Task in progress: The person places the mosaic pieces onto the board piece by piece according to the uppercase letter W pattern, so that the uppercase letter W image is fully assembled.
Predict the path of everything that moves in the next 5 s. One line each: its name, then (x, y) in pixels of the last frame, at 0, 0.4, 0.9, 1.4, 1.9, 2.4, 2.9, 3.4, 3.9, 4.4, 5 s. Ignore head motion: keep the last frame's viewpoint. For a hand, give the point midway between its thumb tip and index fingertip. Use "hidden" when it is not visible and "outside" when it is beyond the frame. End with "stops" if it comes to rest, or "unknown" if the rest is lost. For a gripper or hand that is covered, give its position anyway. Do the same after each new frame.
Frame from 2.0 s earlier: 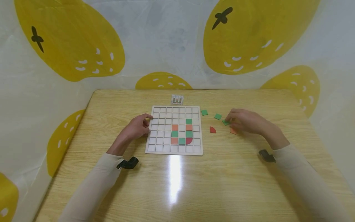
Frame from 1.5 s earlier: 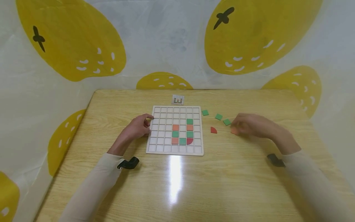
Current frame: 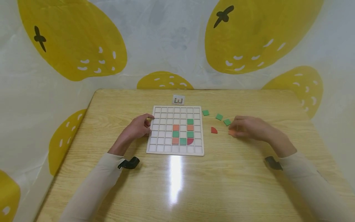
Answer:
orange square tile: (232, 133) (231, 131) (226, 126) (219, 125) (212, 124) (203, 123) (194, 124) (186, 125) (177, 125) (171, 125) (164, 127)
right hand: (236, 135) (236, 133) (230, 128) (224, 127) (215, 125) (205, 124) (196, 125) (189, 126) (181, 127) (174, 127) (167, 127)

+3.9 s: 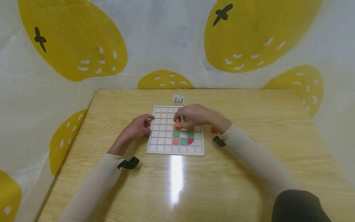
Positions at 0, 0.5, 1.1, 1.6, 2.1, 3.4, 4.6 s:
orange square tile: (178, 124) (172, 124) (165, 125) (162, 127) stops
right hand: (181, 125) (175, 126) (167, 126) (165, 128) (167, 127) (198, 118) (221, 117)

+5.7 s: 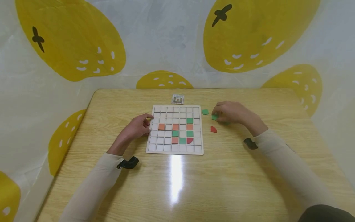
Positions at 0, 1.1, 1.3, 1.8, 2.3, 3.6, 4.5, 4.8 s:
green square tile: (215, 117) (213, 117) (211, 116) (201, 117) (192, 118) (177, 126) (170, 135) (168, 138)
right hand: (220, 119) (219, 119) (216, 118) (206, 119) (197, 120) (180, 128) (173, 136) (172, 139)

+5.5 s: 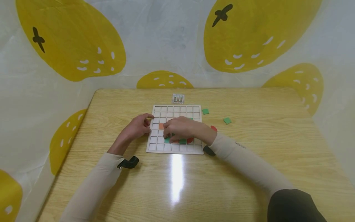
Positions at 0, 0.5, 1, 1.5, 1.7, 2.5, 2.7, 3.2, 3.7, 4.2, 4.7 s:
red quarter-circle tile: (214, 128) (214, 128) (214, 128) (214, 128) (214, 128) (211, 131) (210, 130) (211, 131) (211, 131) (211, 131) (205, 126)
right hand: (170, 142) (179, 135) (196, 130) (209, 127) (212, 127) (217, 133) (217, 131) (219, 131) (217, 134) (216, 132) (211, 128)

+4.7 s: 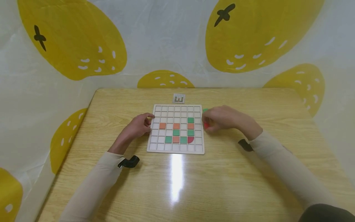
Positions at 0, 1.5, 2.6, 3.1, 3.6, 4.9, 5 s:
red quarter-circle tile: (206, 126) (175, 130) (162, 138) stops
right hand: (212, 128) (178, 131) (165, 139) (167, 139) (179, 131) (219, 121) (222, 121)

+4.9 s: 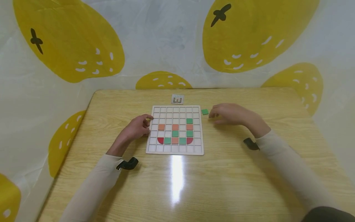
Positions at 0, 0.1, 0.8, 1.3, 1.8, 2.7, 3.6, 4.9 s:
green square tile: (227, 120) (227, 120) (227, 120) (225, 121) (224, 121) (211, 118) (192, 120) (172, 127)
right hand: (217, 121) (220, 121) (232, 122) (230, 123) (229, 123) (216, 119) (196, 121) (175, 128)

